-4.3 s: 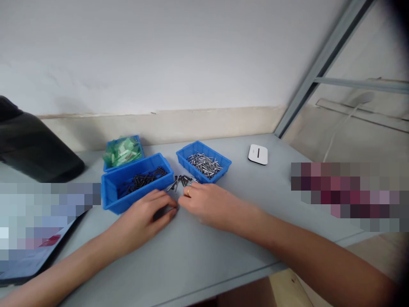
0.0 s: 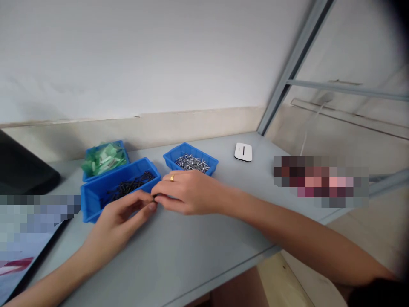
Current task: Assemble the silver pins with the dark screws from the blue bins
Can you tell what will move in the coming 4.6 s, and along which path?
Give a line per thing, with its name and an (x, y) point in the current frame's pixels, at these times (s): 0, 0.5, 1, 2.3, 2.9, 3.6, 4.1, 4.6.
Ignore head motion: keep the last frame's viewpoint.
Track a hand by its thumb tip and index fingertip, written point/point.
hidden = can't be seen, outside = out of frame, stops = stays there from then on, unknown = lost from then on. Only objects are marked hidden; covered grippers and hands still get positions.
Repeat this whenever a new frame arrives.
dark screw: (154, 200) (159, 211) (160, 207) (160, 206) (162, 201) stops
left hand: (156, 205)/(158, 208) (158, 211)/(157, 213) (161, 210)/(157, 220) (160, 208)/(160, 216) (160, 206)/(158, 207) (158, 204)/(159, 207) (158, 205)/(159, 204) (158, 205)/(160, 200)
right hand: (159, 198)/(156, 198) (162, 214)/(164, 211) (162, 210)/(169, 209) (165, 210)/(169, 203) (167, 202)/(172, 200) (167, 204)/(175, 203) stops

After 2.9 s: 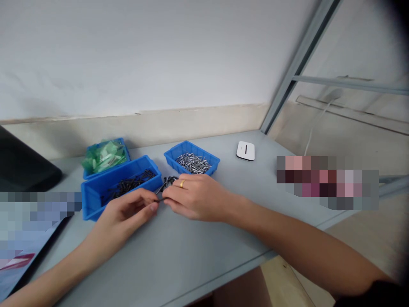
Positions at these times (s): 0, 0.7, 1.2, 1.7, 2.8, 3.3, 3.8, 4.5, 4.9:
dark screw: (160, 200) (160, 200) (160, 200) (160, 199) hidden (160, 210) (161, 214) (159, 204) (159, 202)
left hand: (158, 205)/(157, 206) (157, 203)/(158, 206) (157, 204)/(158, 203) (157, 204)/(159, 199) (160, 208)/(161, 215) (160, 211)/(154, 221) (160, 218)/(160, 224) (154, 204)/(158, 211) (152, 206)/(156, 205)
right hand: (165, 202)/(171, 199) (165, 204)/(174, 202) (166, 202)/(174, 201) (166, 202)/(175, 201) (170, 203)/(155, 203) (164, 210)/(171, 209) (167, 209)/(160, 208) (168, 202)/(173, 202) (166, 204)/(171, 203)

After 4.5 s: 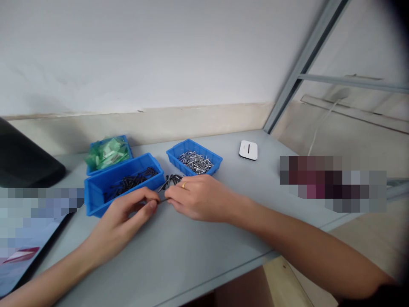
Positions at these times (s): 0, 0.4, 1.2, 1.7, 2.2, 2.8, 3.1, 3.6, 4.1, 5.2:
dark screw: (161, 201) (162, 199) (159, 201) (160, 204) (161, 207) (162, 210) (162, 208) (162, 204) (156, 200) hidden
left hand: (157, 202)/(160, 208) (155, 203)/(158, 203) (157, 207)/(159, 206) (160, 207)/(164, 211) (160, 207)/(159, 216) (163, 209)/(160, 223) (166, 221)/(169, 227) (160, 207)/(160, 211) (152, 204)/(154, 204) (161, 209)/(165, 203)
right hand: (171, 199)/(175, 200) (168, 201)/(173, 200) (168, 202)/(164, 199) (173, 202)/(166, 206) (166, 207)/(171, 206) (168, 212)/(172, 212) (173, 212)/(173, 216) (176, 196)/(180, 198) (172, 196)/(176, 198) (180, 202)/(179, 204)

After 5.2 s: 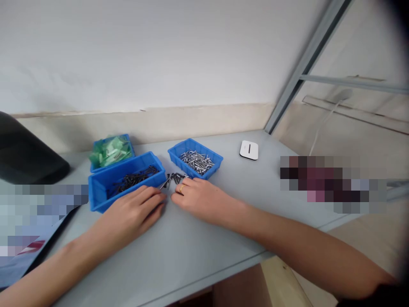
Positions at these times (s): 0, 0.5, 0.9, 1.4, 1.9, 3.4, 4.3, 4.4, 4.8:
silver pin with dark screw: (166, 182) (166, 182) (166, 182) (163, 186) (160, 191) (169, 195) hidden hidden hidden
left hand: (163, 206)/(166, 201) (164, 205)/(172, 193) (167, 206)/(172, 198) (168, 204)/(172, 194) (162, 202)/(166, 196) (163, 201)/(164, 199) (165, 207)/(163, 213) (166, 209)/(165, 215) (166, 203)/(168, 210)
right hand: (181, 200)/(180, 202) (181, 203)/(179, 204) (181, 202)/(179, 204) (182, 201)/(176, 207) (178, 204)/(177, 208) (172, 197)/(180, 198) (175, 199)/(157, 199) (173, 202)/(163, 204) (172, 199)/(170, 201)

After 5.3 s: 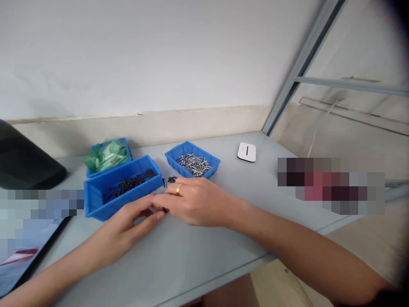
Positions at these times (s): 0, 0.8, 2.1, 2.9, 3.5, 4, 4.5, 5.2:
silver pin with dark screw: (164, 209) (141, 182) hidden hidden hidden hidden hidden hidden
dark screw: hidden hidden hidden hidden (159, 201) (161, 210) (163, 219) (158, 197)
left hand: (162, 213)/(169, 211) (138, 189)/(136, 185) (163, 219)/(167, 215) (164, 212)/(162, 217) (156, 204)/(160, 207) (158, 207)/(159, 213) (161, 217)/(163, 224) (157, 202)/(157, 203)
right hand: (169, 201)/(154, 202) (173, 198)/(171, 200) (186, 199)/(181, 204) (164, 206)/(164, 207) (162, 204)/(163, 201) (162, 207)/(157, 204) (168, 209)/(164, 214) (167, 198)/(171, 198)

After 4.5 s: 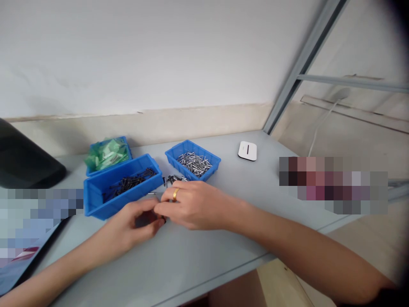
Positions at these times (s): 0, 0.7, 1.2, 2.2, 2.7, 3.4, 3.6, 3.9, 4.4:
dark screw: (164, 218) (159, 196) (158, 202) (163, 223) (159, 214) (163, 223) (163, 225) (161, 215) (157, 199)
left hand: (162, 217)/(164, 223) (158, 201)/(158, 202) (155, 204)/(157, 207) (162, 219)/(167, 224) (161, 213)/(163, 217) (161, 221)/(158, 230) (161, 226)/(166, 230) (159, 214)/(159, 220) (152, 205)/(152, 202)
right hand: (169, 208)/(165, 213) (168, 197)/(172, 197) (164, 206)/(170, 205) (172, 212)/(164, 220) (168, 207)/(162, 210) (169, 213)/(155, 216) (169, 214)/(165, 217) (178, 200)/(172, 207) (170, 195)/(168, 195)

